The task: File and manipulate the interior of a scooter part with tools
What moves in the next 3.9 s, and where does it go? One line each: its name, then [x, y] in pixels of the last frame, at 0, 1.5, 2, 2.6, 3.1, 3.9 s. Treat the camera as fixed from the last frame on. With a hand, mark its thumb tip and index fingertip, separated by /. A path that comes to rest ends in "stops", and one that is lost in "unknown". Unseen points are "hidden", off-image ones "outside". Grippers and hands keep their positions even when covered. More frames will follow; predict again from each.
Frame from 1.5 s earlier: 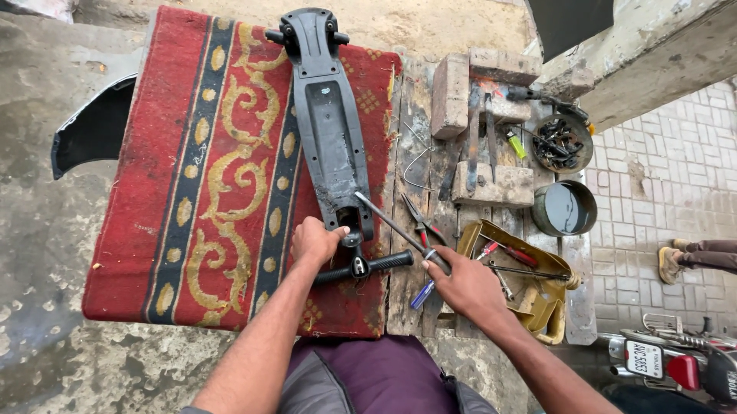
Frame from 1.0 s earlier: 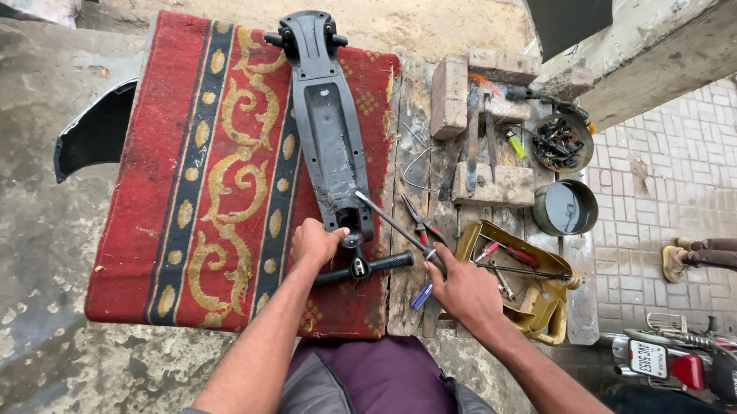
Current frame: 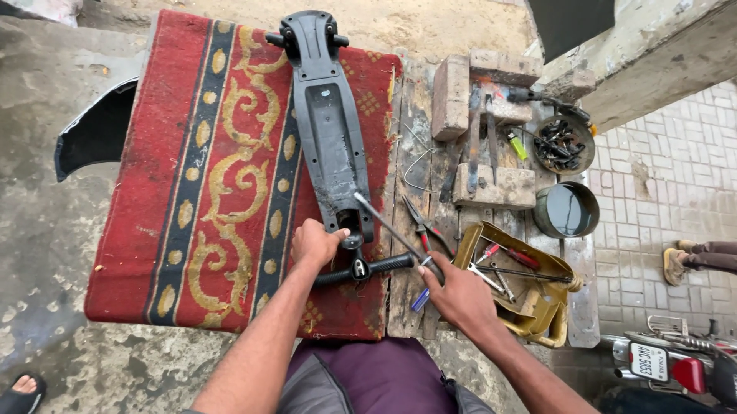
right hand: [418, 272]/[421, 260] [427, 263]/[432, 251] [425, 271]/[429, 257] [427, 272]/[435, 255] [421, 274]/[428, 260] [420, 277]/[428, 256]

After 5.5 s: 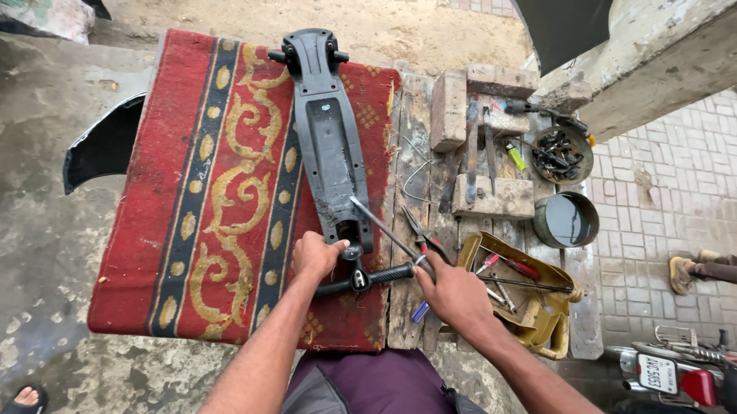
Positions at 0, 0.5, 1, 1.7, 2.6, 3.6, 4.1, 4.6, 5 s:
long flat-tipped metal tool with brown handle: [401, 245] [397, 246] [395, 251] [409, 258] [412, 247] [419, 235] [408, 224] [411, 226] [404, 227]
right hand: [412, 269]/[418, 259] [406, 270]/[412, 262] [411, 277]/[415, 265] [431, 287]/[431, 270] [439, 276]/[437, 260] [456, 255]/[446, 231] [449, 246]/[446, 217] [453, 245]/[456, 225] [444, 249]/[449, 234]

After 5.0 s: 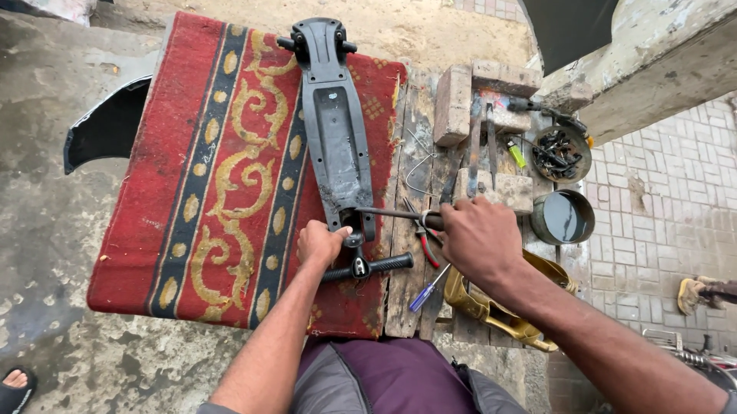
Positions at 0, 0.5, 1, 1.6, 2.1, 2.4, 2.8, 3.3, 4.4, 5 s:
long flat-tipped metal tool with brown handle: [410, 215] [412, 214] [407, 225] [406, 223] [405, 217] [399, 209] [407, 213] [405, 225] [434, 234] [436, 233]
right hand: [448, 237]/[454, 223] [449, 234]/[452, 219] [428, 249]/[447, 254] [428, 244]/[445, 250] [428, 238]/[444, 239] [437, 217]/[433, 210] [437, 229]/[449, 236] [423, 239]/[448, 243] [471, 254]/[472, 245] [476, 250]/[475, 244]

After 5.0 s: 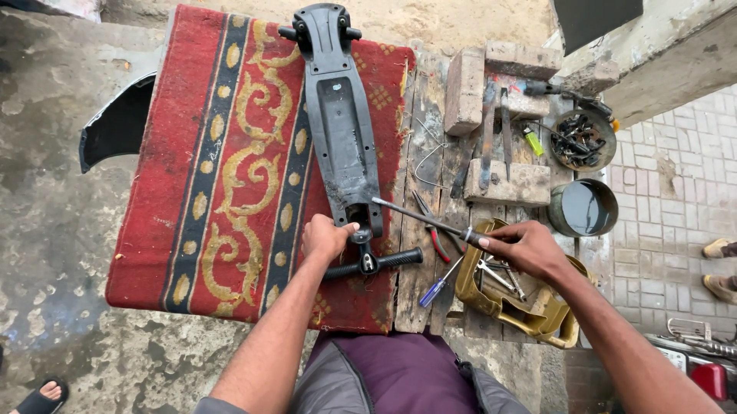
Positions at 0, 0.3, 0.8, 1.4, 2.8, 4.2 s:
red and black folding scooter: [342, 138] [342, 138] [342, 138] [340, 138] [343, 137] [365, 129]
long flat-tipped metal tool with brown handle: [444, 227] [443, 229] [444, 233] [437, 228] [434, 237] [541, 149]
left hand: [360, 229]/[339, 227] [360, 229]/[339, 228] [361, 229]/[338, 225] [356, 226]/[336, 226] [359, 228]/[341, 229] [388, 220]/[380, 234]
right hand: [487, 245]/[486, 237] [485, 247]/[485, 240] [484, 250]/[485, 245] [481, 246]/[478, 242] [472, 259]/[470, 254] [537, 179]/[547, 185]

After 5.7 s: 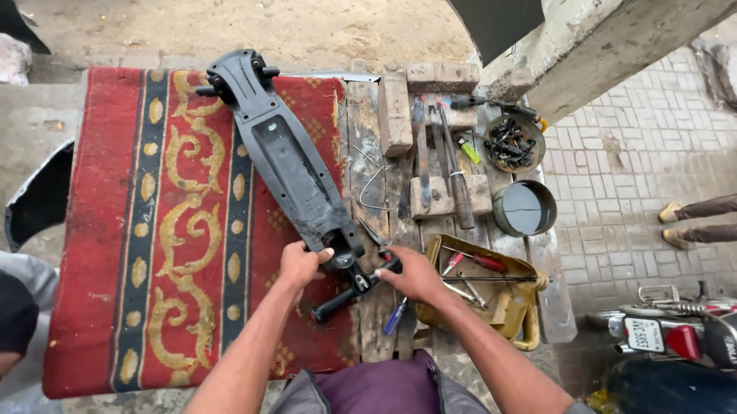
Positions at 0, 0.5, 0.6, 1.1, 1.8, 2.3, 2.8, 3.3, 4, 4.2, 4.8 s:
red and black folding scooter: [289, 170] [288, 163] [285, 163] [290, 165] [271, 173] [267, 178] [264, 178] [277, 174] [290, 160] stops
red-handled needle-nose pliers: [382, 246] [382, 246] [382, 246] [382, 246] [382, 246] [382, 246] [382, 246] [383, 248] [447, 175] [480, 151] [481, 129]
left hand: [330, 251]/[321, 251] [323, 245]/[318, 237] [323, 244]/[317, 235] [339, 248]/[338, 237] [327, 244]/[335, 246] [337, 247]/[330, 249] [333, 251]/[326, 243] [339, 246]/[330, 237] [356, 222]/[345, 214] stops
right hand: [382, 273]/[387, 249] [346, 255]/[363, 242] [348, 245]/[361, 230] [353, 241]/[365, 222] [335, 264]/[352, 238] [334, 272]/[346, 245] [400, 218]/[403, 212] [390, 263]/[399, 248] [446, 183]/[453, 194] [483, 165]/[484, 179] [493, 146]/[492, 143]

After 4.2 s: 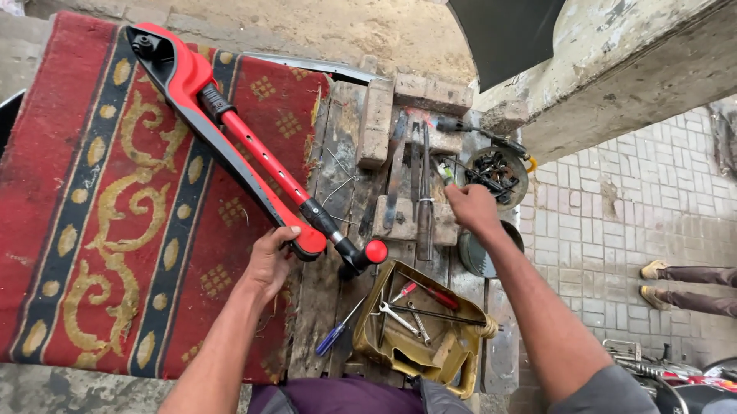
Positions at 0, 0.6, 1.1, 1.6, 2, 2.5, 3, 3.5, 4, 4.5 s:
red-handled needle-nose pliers: [449, 181] [458, 157] [447, 134] [441, 125] [439, 124] [438, 127] [448, 138] [450, 141] [431, 141] [322, 219]
right hand: [451, 195]/[450, 211] [467, 177]/[468, 174] [461, 150]/[465, 150] [455, 127]/[450, 141] [454, 128]/[450, 141] [461, 134]/[451, 146] [460, 150]/[468, 151] [459, 150]/[466, 146] [442, 163]/[437, 137] [354, 224]/[329, 205]

